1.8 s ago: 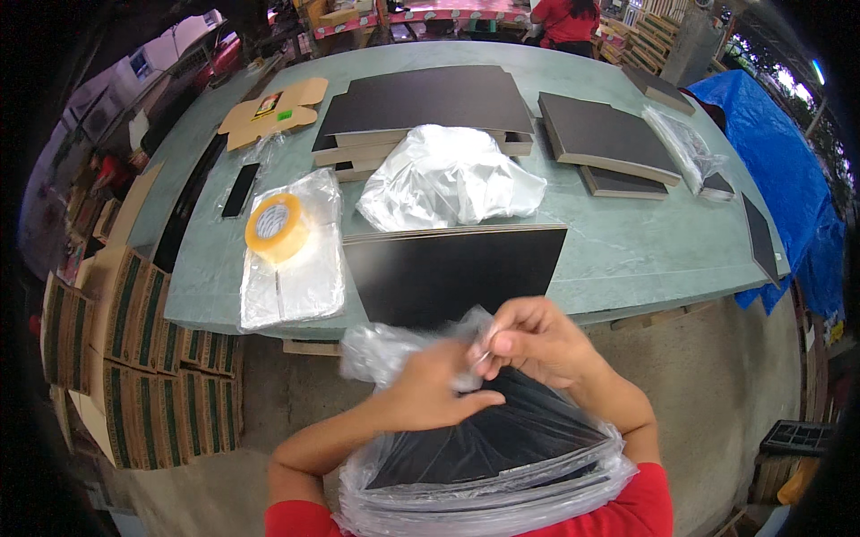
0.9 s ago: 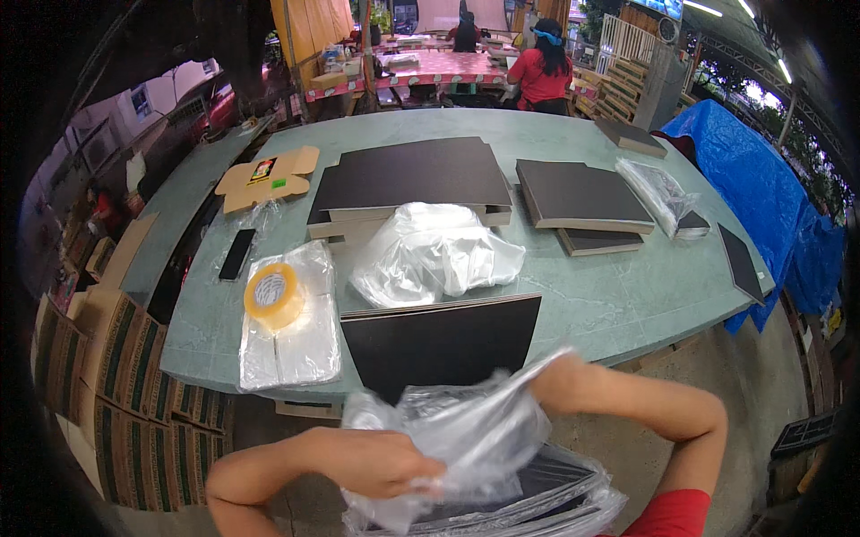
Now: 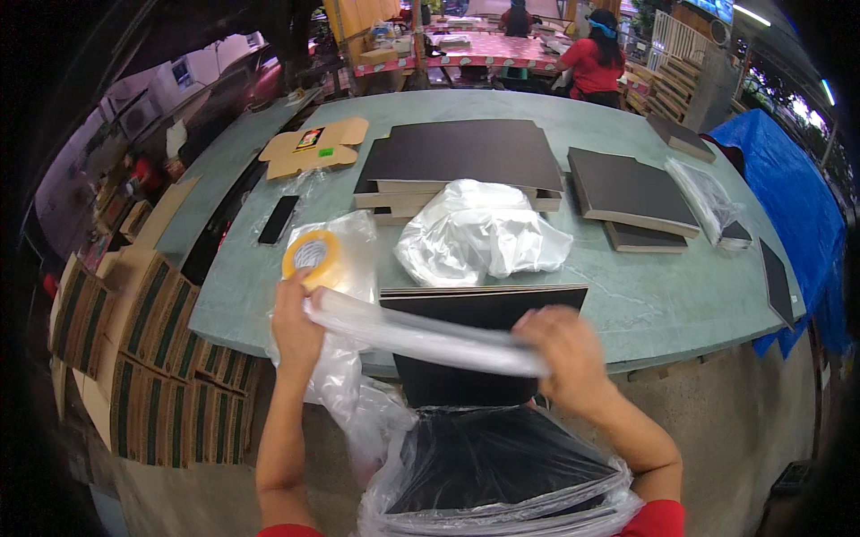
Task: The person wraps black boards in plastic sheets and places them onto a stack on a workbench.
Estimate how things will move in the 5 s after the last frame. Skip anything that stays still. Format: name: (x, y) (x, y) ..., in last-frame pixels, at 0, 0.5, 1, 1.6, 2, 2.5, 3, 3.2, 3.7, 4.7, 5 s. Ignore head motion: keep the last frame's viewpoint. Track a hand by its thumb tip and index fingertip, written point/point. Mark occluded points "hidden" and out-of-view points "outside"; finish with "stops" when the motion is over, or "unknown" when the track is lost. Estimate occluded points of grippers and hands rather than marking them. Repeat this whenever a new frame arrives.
bunch of clear plastic bags: (352, 396) (311, 364) (343, 405) (366, 437) (362, 420) (339, 404) (482, 343) (466, 362) (481, 376) (386, 388) (404, 405)
black board with white back: (477, 336) (486, 347) (487, 419) (485, 475) (489, 422) (490, 480) (502, 454) stops
clear plastic bag: (430, 338) (486, 352) (487, 415) (486, 470) (489, 422) (491, 474) (502, 454) stops
clear plastic bag: hidden hidden hidden hidden hidden hidden hidden hidden hidden (491, 387) (470, 388)
left hand: (314, 299)/(301, 272) (367, 359)/(392, 313) (389, 411)/(405, 399) (397, 423)/(402, 425) (424, 414)/(411, 407) (449, 428)/(453, 423) (478, 342)/(479, 292) (452, 345)/(435, 303) (466, 377)/(470, 334) (493, 398)/(487, 399) (423, 379)/(417, 377)
right hand: (548, 359)/(529, 324) (610, 338)/(594, 304) (582, 409)/(570, 401) (559, 424)/(558, 426) (535, 410)/(542, 405) (512, 431)/(506, 421) (496, 374)/(485, 362) (492, 418)/(483, 395) (512, 388)/(518, 391) (506, 374)/(509, 388) (545, 359)/(541, 378)

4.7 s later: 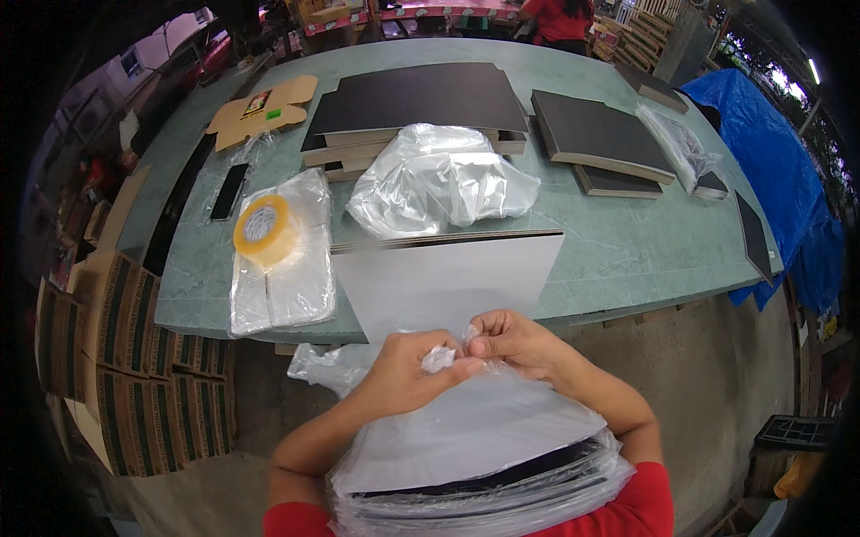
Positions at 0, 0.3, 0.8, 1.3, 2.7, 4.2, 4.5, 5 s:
bunch of clear plastic bags: (343, 365) (367, 379) (337, 371) (334, 377) (362, 341) (347, 418) (353, 389) (396, 356)
black board with white back: (450, 285) (450, 285) (450, 285) (450, 285) (450, 285) (470, 426) (462, 427) (480, 439)
clear plastic bag: (457, 352) (434, 354) (449, 347) (414, 338) (496, 348) (470, 426) (460, 425) (480, 439)
left hand: (460, 364)/(453, 365) (383, 348)/(376, 347) (444, 363)/(436, 355) (317, 323)/(313, 325) (415, 433)/(418, 423) (368, 375)/(361, 365) (458, 474)/(479, 465) (475, 331)/(475, 274)
right hand: (472, 336)/(477, 352) (514, 317)/(511, 337) (462, 341)/(469, 342) (501, 331)/(505, 338) (554, 326)/(551, 312) (510, 350)/(516, 350) (524, 461)/(484, 455) (450, 359)/(442, 331)

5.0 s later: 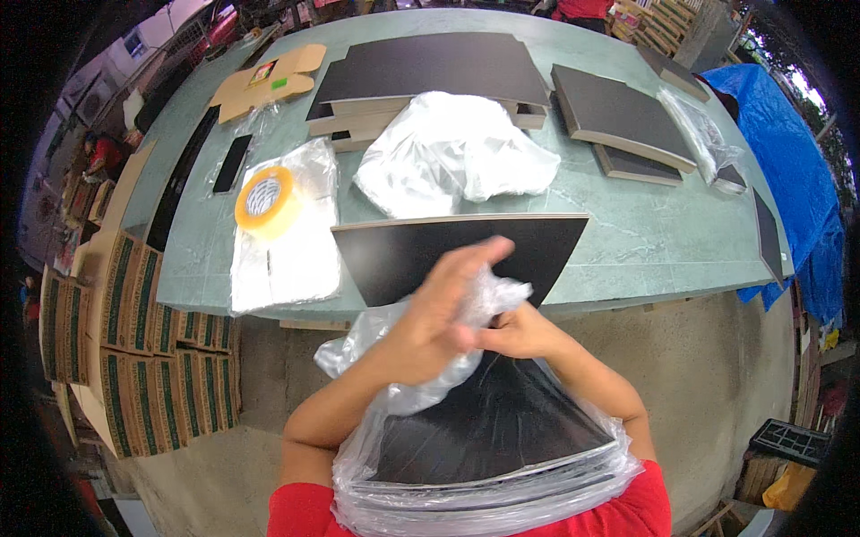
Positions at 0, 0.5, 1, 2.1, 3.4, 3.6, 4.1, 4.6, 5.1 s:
bunch of clear plastic bags: (403, 342) (443, 339) (451, 334) (418, 347) (353, 364) (317, 355) (384, 329) (405, 377) (347, 337)
clear plastic bag: hidden hidden hidden (499, 339) (441, 320) (398, 299) (483, 369) (478, 372) (513, 354)
left hand: (490, 320)/(492, 256) (424, 309)/(411, 277) (463, 332)/(465, 313) (503, 351)/(487, 343) (326, 292)/(325, 302) (490, 369)/(473, 341) (475, 324)/(469, 323) (413, 351)/(430, 345) (417, 459)/(428, 449)
right hand: (461, 346)/(453, 314) (523, 354)/(507, 318) (513, 323)/(517, 311) (533, 311)/(525, 332) (547, 321)/(545, 336) (494, 376)/(493, 352) (474, 454)/(458, 433) (520, 422)/(514, 410) (567, 317)/(567, 308)

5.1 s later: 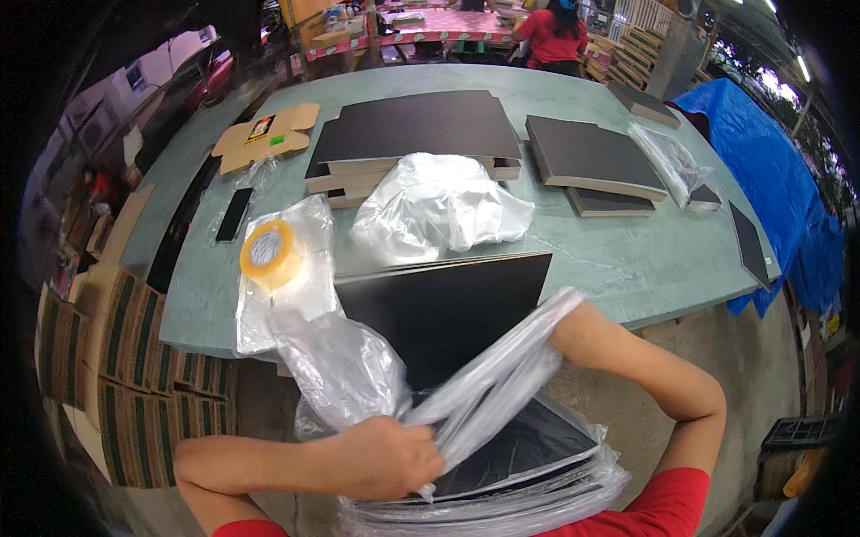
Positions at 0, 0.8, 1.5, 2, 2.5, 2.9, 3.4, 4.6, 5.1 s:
bunch of clear plastic bags: (347, 369) (295, 394) (313, 403) (344, 397) (349, 403) (363, 419) (333, 392) (433, 384) (424, 378)
black board with white back: (443, 315) (446, 327) (458, 401) (465, 428) (448, 466) (462, 449) (468, 474) (467, 461) (467, 461)
clear plastic bag: (494, 379) (438, 328) (456, 400) (465, 427) (448, 466) (462, 449) (468, 474) (467, 461) (467, 461)
left hand: (413, 478)/(423, 468) (331, 347)/(346, 290) (334, 410)/(345, 387) (403, 399)/(392, 386) (402, 429)/(396, 421) (374, 402)/(358, 396) (442, 411)/(443, 407) (440, 353)/(427, 334) (459, 372)/(442, 362)
right hand: (545, 346)/(545, 338) (570, 315)/(547, 268) (569, 378)/(556, 368) (507, 383)/(503, 378) (514, 418)/(515, 415) (527, 371)/(520, 380) (472, 428)/(470, 418) (476, 392)/(471, 376) (484, 346)/(485, 355)

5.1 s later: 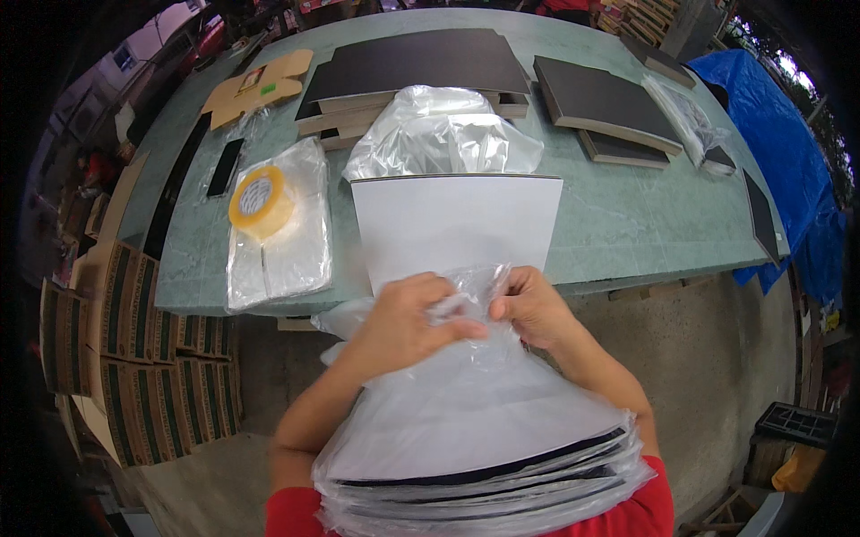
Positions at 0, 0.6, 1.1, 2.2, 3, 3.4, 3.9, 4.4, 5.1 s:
bunch of clear plastic bags: (423, 329) (330, 324) (379, 382) (343, 353) (331, 381) (353, 376) (340, 350) (439, 312) (438, 306)
black board with white back: (457, 239) (457, 239) (457, 239) (457, 239) (471, 393) (472, 420) (473, 437) (481, 431) (481, 431)
clear plastic bag: (477, 302) (520, 313) (488, 343) (459, 248) (471, 387) (472, 420) (473, 437) (481, 431) (481, 431)
left hand: (462, 322)/(443, 310) (468, 335)/(471, 325) (418, 329)/(440, 321) (331, 264)/(325, 282) (356, 376)/(368, 364) (376, 357)/(371, 342) (443, 359)/(440, 354) (422, 274)/(418, 265) (480, 328)/(459, 331)
right hand: (490, 292)/(491, 303) (516, 314)/(510, 271) (510, 405)/(490, 401) (580, 234)/(579, 196) (559, 347)/(551, 340) (545, 329)/(543, 327) (473, 380)/(475, 365) (487, 374)/(476, 355) (514, 289)/(501, 297)

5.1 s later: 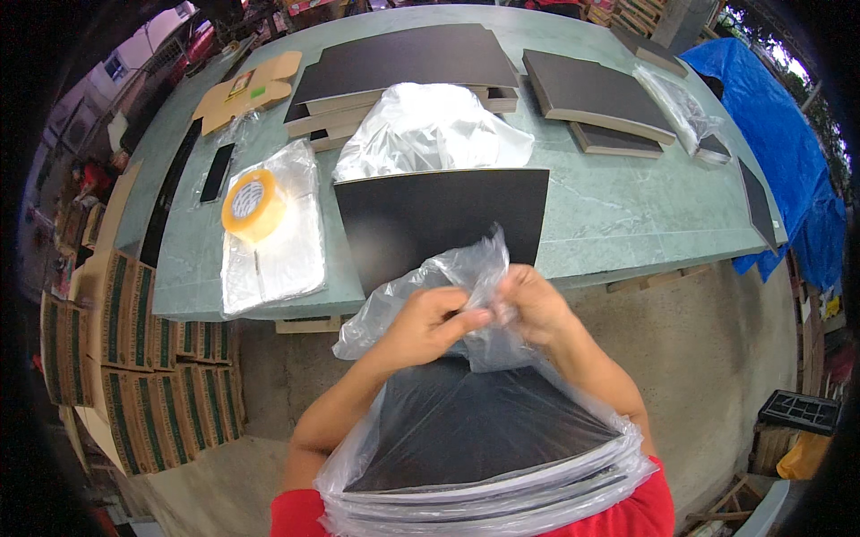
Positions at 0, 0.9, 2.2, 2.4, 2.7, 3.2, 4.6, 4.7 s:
bunch of clear plastic bags: (430, 302) (400, 327) (420, 384) (358, 314) (321, 305) (336, 336) (340, 355) (345, 342)
black board with white back: (443, 228) (443, 228) (443, 228) (443, 228) (443, 228) (443, 228) (474, 400) (465, 360)
clear plastic bag: hidden hidden (479, 324) (470, 312) (442, 305) (399, 230) (474, 400) (465, 360)
left hand: (474, 324)/(453, 327) (376, 300)/(374, 312) (370, 330)/(395, 328) (391, 376)/(391, 356) (354, 346)/(352, 342) (274, 218)/(265, 190) (385, 366)/(391, 360) (398, 358)/(396, 350)
right hand: (505, 282)/(493, 291) (525, 280)/(520, 310) (508, 376)/(487, 360) (557, 343)/(542, 312) (520, 332)/(517, 326) (532, 229)/(517, 197) (519, 339)/(515, 337) (517, 332)/(516, 330)

